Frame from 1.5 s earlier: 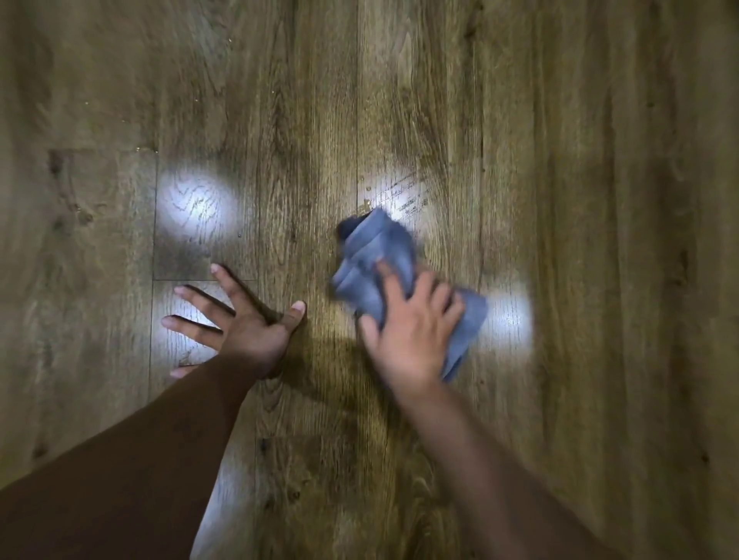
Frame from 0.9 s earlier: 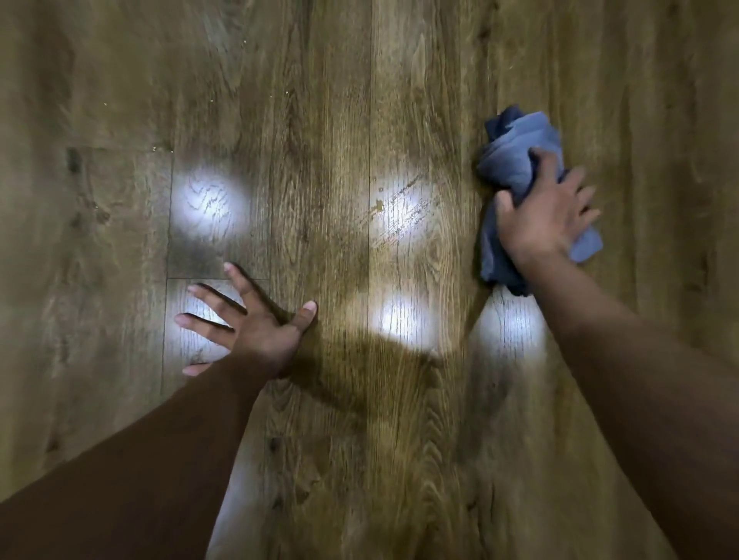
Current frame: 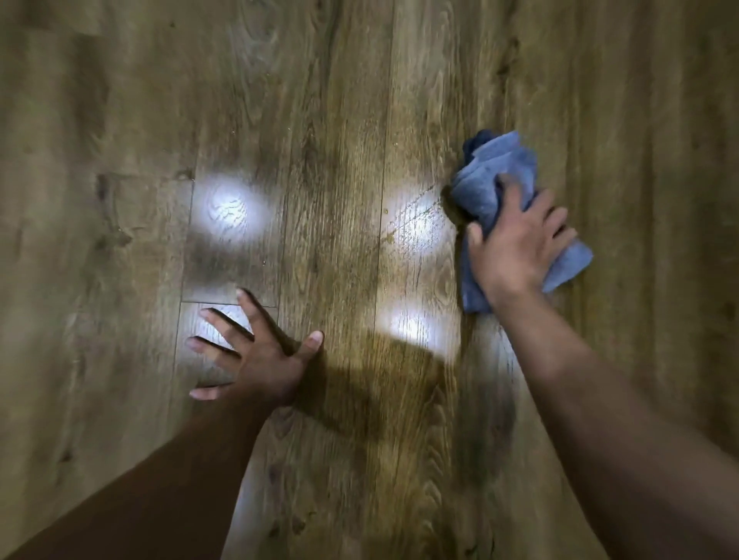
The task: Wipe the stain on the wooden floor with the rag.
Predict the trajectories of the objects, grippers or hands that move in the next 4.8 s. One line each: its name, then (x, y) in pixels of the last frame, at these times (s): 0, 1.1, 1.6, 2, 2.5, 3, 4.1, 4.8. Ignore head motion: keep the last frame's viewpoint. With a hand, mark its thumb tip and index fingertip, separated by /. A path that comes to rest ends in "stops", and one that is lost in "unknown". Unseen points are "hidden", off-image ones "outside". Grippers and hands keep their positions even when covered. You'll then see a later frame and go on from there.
blue cloth rag: (510, 223) (359, 362) (404, 253) (294, 328) (382, 204) (257, 352) (199, 307) (101, 263)
left hand: (326, 329)/(248, 290) (302, 355)/(244, 289) (198, 353)/(103, 288) (206, 351)/(107, 291) (195, 349)/(107, 289) (198, 359)/(107, 293) (6, 297)/outside (14, 298)/outside
right hand: (472, 225)/(505, 183) (326, 379)/(342, 323) (379, 248)/(400, 202) (266, 346)/(270, 290) (359, 200)/(385, 159) (238, 382)/(218, 326) (191, 311)/(175, 252) (90, 300)/(53, 243)

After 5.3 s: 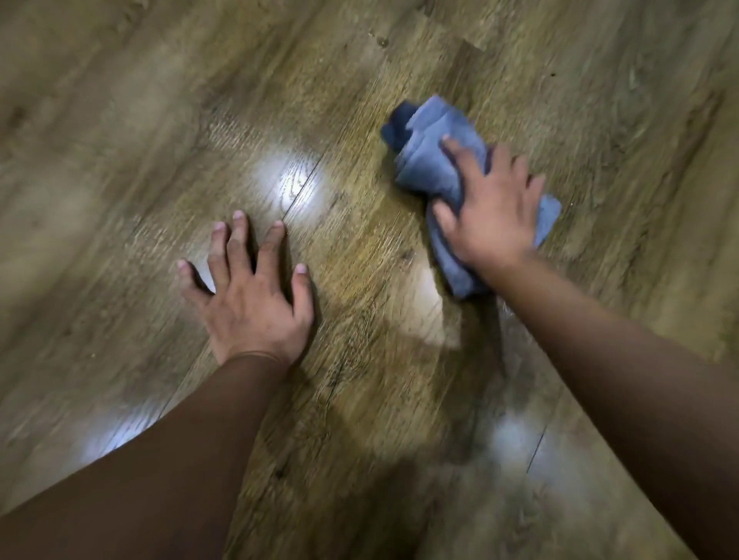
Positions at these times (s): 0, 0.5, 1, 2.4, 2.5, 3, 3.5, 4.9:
blue cloth rag: (466, 195) (471, 181) (471, 174) (487, 29) (446, 27) (387, 241) (407, 284) (385, 108)
left hand: (296, 266)/(271, 227) (274, 139)/(257, 127) (272, 126)/(252, 98) (271, 125)/(248, 99) (271, 125)/(248, 99) (257, 132)/(249, 90) (203, 131)/(217, 106) (101, 139)/(87, 106)
right hand: (434, 204)/(452, 143) (437, 185)/(463, 131) (432, 183)/(451, 126) (448, 33)/outside (407, 29)/outside (346, 282)/(357, 202) (369, 313)/(378, 236) (356, 125)/(370, 57)

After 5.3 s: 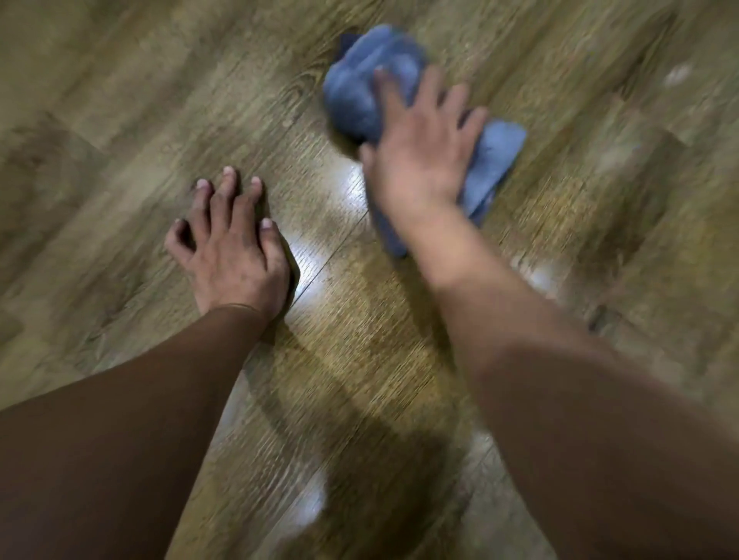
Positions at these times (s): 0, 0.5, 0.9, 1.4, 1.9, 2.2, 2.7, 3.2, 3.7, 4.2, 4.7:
blue cloth rag: (416, 134) (477, 317) (485, 97) (423, 380) (508, 145) (398, 273) (579, 484) outside outside outside outside
left hand: (262, 221)/(249, 183) (262, 221)/(251, 183) (264, 223)/(251, 184) (263, 225)/(249, 183) (265, 226)/(250, 185) (264, 222)/(248, 184) (566, 291)/(568, 247) (692, 375)/(658, 235) outside/(665, 239) (677, 301)/(656, 238) (663, 301)/(650, 236)
right hand: (365, 148)/(385, 77) (455, 328)/(451, 252) (435, 103)/(462, 38) (386, 407)/(381, 338) (455, 152)/(495, 90) (346, 293)/(365, 223) (556, 502)/(578, 428) outside outside outside outside

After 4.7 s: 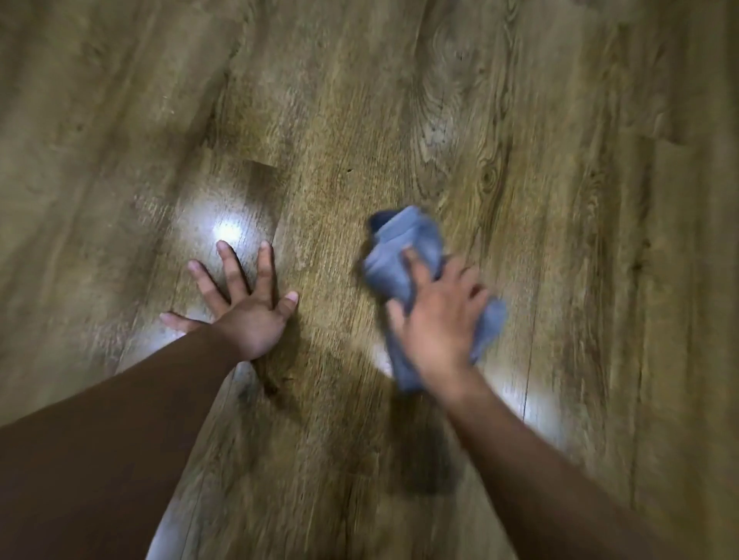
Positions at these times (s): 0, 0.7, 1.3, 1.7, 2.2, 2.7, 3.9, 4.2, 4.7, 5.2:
blue cloth rag: (425, 298) (524, 225) (397, 373) (468, 194) (406, 340) (392, 278) (486, 185) (465, 217) (409, 252) (413, 186)
left hand: (299, 291)/(271, 246) (302, 291)/(272, 245) (301, 288)/(268, 241) (300, 293)/(270, 247) (300, 288)/(267, 244) (300, 286)/(266, 242) (299, 214)/(291, 189) (296, 213)/(287, 189) (296, 215)/(289, 190) (299, 217)/(290, 195)
right hand: (383, 313)/(404, 263) (503, 217)/(528, 181) (361, 387)/(353, 325) (439, 185)/(456, 133) (369, 346)/(392, 269) (358, 259)/(371, 199) (482, 156)/(506, 131) (429, 210)/(446, 165) (376, 249)/(382, 195) (383, 157)/(407, 123)

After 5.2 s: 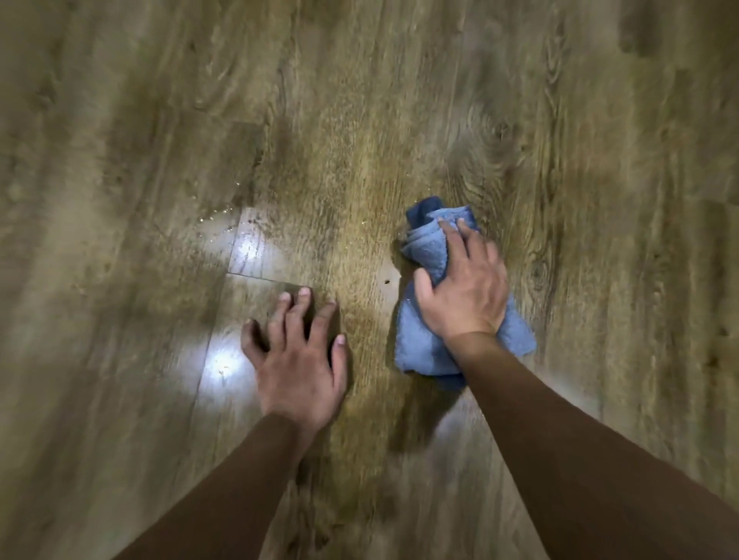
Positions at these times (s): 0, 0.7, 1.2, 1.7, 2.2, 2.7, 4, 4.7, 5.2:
blue cloth rag: (456, 296) (447, 292) (405, 344) (338, 160) (361, 344) (340, 154) (234, 323) (198, 333) (188, 348)
left hand: (335, 337)/(323, 308) (242, 237)/(217, 230) (245, 242)/(221, 235) (244, 240)/(223, 234) (247, 243)/(224, 237) (250, 243)/(228, 237) (88, 331)/(43, 316) (83, 323)/(46, 316) (79, 330)/(46, 314)
right hand: (422, 266)/(446, 223) (416, 271)/(436, 224) (353, 346)/(346, 294) (291, 141)/(302, 103) (314, 354)/(310, 293) (295, 132)/(313, 96) (173, 328)/(163, 277) (144, 360)/(137, 294) (135, 361)/(124, 304)

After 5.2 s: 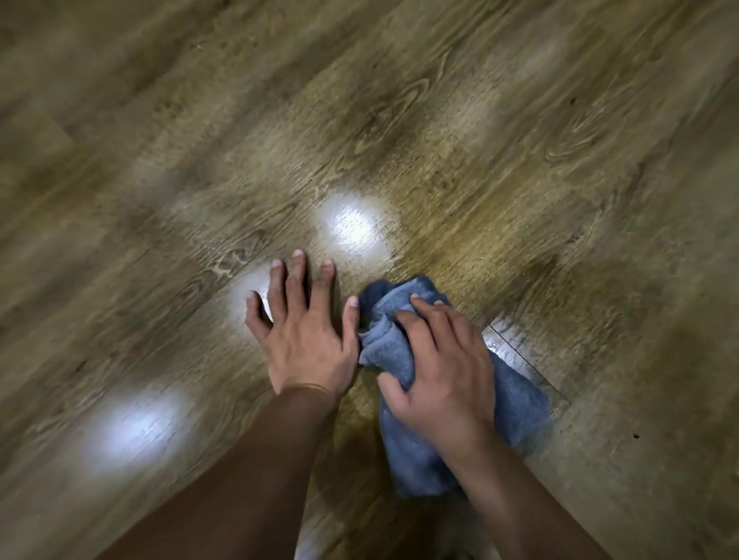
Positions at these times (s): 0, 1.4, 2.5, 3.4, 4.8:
blue cloth rag: (441, 387) (403, 475) (412, 359) (400, 308) (349, 340)
left hand: (345, 297)/(321, 262) (308, 359)/(227, 270) (309, 351)/(233, 272) (240, 290)/(211, 253) (71, 276)/(43, 250)
right hand: (385, 363)/(403, 304) (413, 409)/(405, 391) (373, 443)/(388, 338) (334, 260)/(352, 223) (287, 283)/(312, 245)

